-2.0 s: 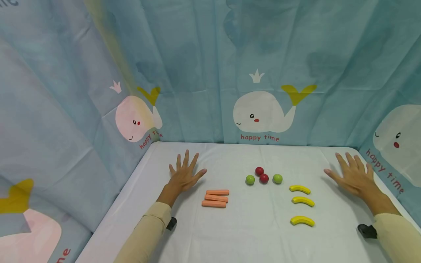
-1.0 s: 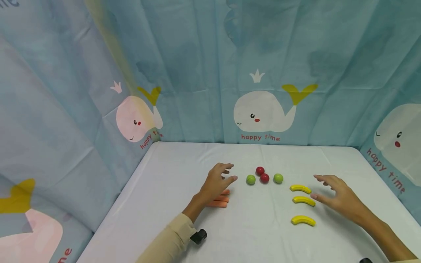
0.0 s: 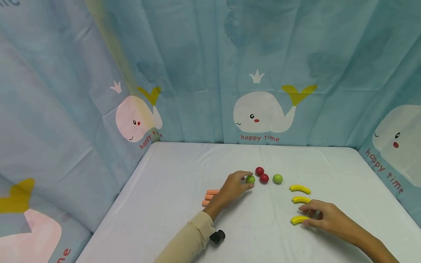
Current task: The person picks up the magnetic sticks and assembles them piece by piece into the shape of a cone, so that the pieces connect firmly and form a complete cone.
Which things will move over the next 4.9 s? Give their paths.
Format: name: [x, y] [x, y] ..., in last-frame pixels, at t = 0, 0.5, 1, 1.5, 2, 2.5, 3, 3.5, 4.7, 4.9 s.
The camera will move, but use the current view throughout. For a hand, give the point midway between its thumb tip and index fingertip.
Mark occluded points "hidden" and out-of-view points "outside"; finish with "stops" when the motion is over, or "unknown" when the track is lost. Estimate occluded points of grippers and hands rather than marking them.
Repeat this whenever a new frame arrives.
green magnetic ball: [250, 180] [251, 184] [251, 184] [256, 192] [261, 200] [265, 202] [266, 202] [267, 206] [268, 208] [269, 209]
curved yellow magnetic stick: [303, 218] [302, 219] [302, 217] [297, 210] [286, 203] [282, 204] [281, 205] [281, 215] [270, 226] [270, 227]
left hand: [250, 181] [250, 185] [250, 186] [255, 194] [261, 202] [264, 205] [265, 206] [266, 209] [267, 212] [267, 212]
right hand: [298, 219] [298, 223] [298, 223] [294, 215] [283, 208] [278, 208] [277, 211] [277, 218] [276, 220] [283, 211]

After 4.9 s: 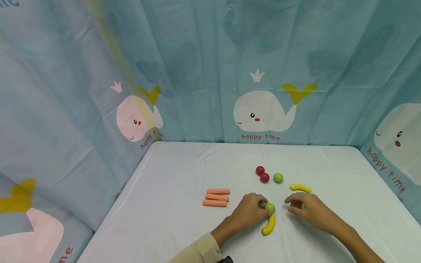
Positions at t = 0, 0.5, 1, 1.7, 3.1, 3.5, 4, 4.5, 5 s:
green magnetic ball: [270, 208] [271, 210] [272, 212] [273, 213] [276, 218] stops
curved yellow magnetic stick: [270, 226] [268, 227] [268, 217] [268, 217] [269, 220] [269, 220] [269, 220] [269, 220] [274, 222]
curved yellow magnetic stick: [303, 198] [303, 199] [302, 201] [302, 203] [287, 204] [284, 206] [284, 206] [283, 204] [280, 202]
left hand: [268, 211] [270, 215] [268, 217] [268, 219] [270, 221] stops
right hand: [283, 210] [295, 201] [298, 202] [298, 201] [282, 201] [280, 203] [279, 203] [277, 204] [274, 206]

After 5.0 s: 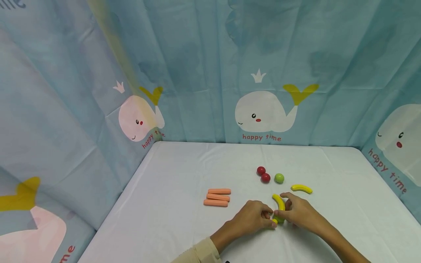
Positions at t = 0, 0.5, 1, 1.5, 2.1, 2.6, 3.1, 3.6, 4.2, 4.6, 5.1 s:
green magnetic ball: [279, 217] [282, 212] [284, 209] [285, 209] [285, 208] [284, 210] stops
curved yellow magnetic stick: [274, 222] [280, 229] [290, 227] [291, 227] [291, 227] [291, 227] [292, 228] [290, 227] [287, 227] [287, 227] [281, 229]
curved yellow magnetic stick: [281, 202] [276, 200] [273, 199] [273, 200] stops
red magnetic ball: [266, 178] [266, 178] [266, 178] [265, 178] [264, 181] [262, 182] [259, 183] [256, 188] [262, 194] stops
left hand: [273, 222] [265, 206] [260, 182] [265, 178] [263, 181] [262, 183] [260, 184] [256, 189] [260, 196] [260, 197] [268, 205]

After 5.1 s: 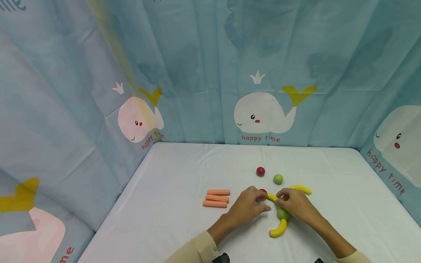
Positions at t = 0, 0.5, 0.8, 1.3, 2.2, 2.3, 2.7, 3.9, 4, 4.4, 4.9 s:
green magnetic ball: [283, 213] [283, 215] [282, 217] [278, 221] [268, 222] [268, 223] [269, 221] hidden hidden hidden hidden
curved yellow magnetic stick: [280, 230] [277, 229] [276, 230] [265, 228] [258, 217] [258, 218] hidden [247, 212] stops
curved yellow magnetic stick: [275, 199] [276, 200] [277, 203] [282, 209] [281, 220] [282, 220] [283, 221] stops
red magnetic ball: [263, 193] [264, 193] [266, 193] [273, 195] [283, 203] [283, 204] [284, 205] [286, 212] stops
left hand: [267, 206] [275, 235] [273, 235] [263, 233] [269, 225] [270, 225] [277, 226] [280, 230] stops
right hand: [274, 203] [275, 203] [270, 196] [268, 197] [279, 206] [280, 207] [281, 208] [296, 190] [297, 190] [299, 192] [298, 195]

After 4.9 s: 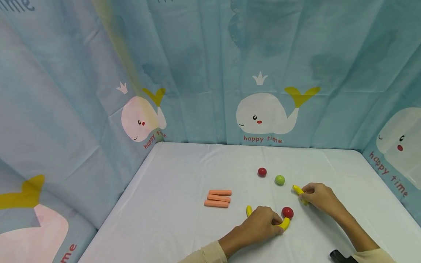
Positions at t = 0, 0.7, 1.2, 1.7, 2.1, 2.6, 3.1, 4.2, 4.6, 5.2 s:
curved yellow magnetic stick: [249, 212] [250, 212] [250, 212] [252, 214] [254, 216] [254, 216] [256, 217] [258, 218] [257, 214] [256, 213]
curved yellow magnetic stick: [301, 193] [294, 197] [291, 199] [291, 199] [291, 199] [290, 200] [285, 199] [276, 195] stops
left hand: [282, 231] [283, 230] [283, 231] [274, 219] [251, 212] [250, 213] [253, 213] [254, 213] [253, 210] [255, 191]
right hand: [300, 196] [291, 198] [288, 200] [288, 201] [287, 201] [286, 202] [282, 202] [274, 199] stops

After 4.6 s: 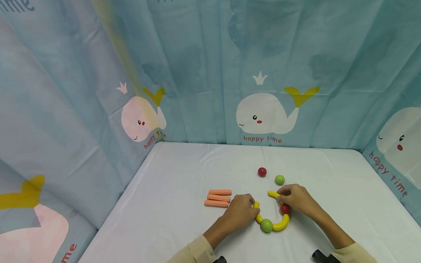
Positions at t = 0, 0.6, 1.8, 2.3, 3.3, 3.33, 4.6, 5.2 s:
red magnetic ball: [262, 172] [262, 172] [262, 173] [260, 176] [261, 187] [261, 187] [262, 193] [262, 193]
left hand: [253, 210] [255, 191] [261, 174] [260, 176] [260, 187] [260, 188] [261, 194] [254, 208]

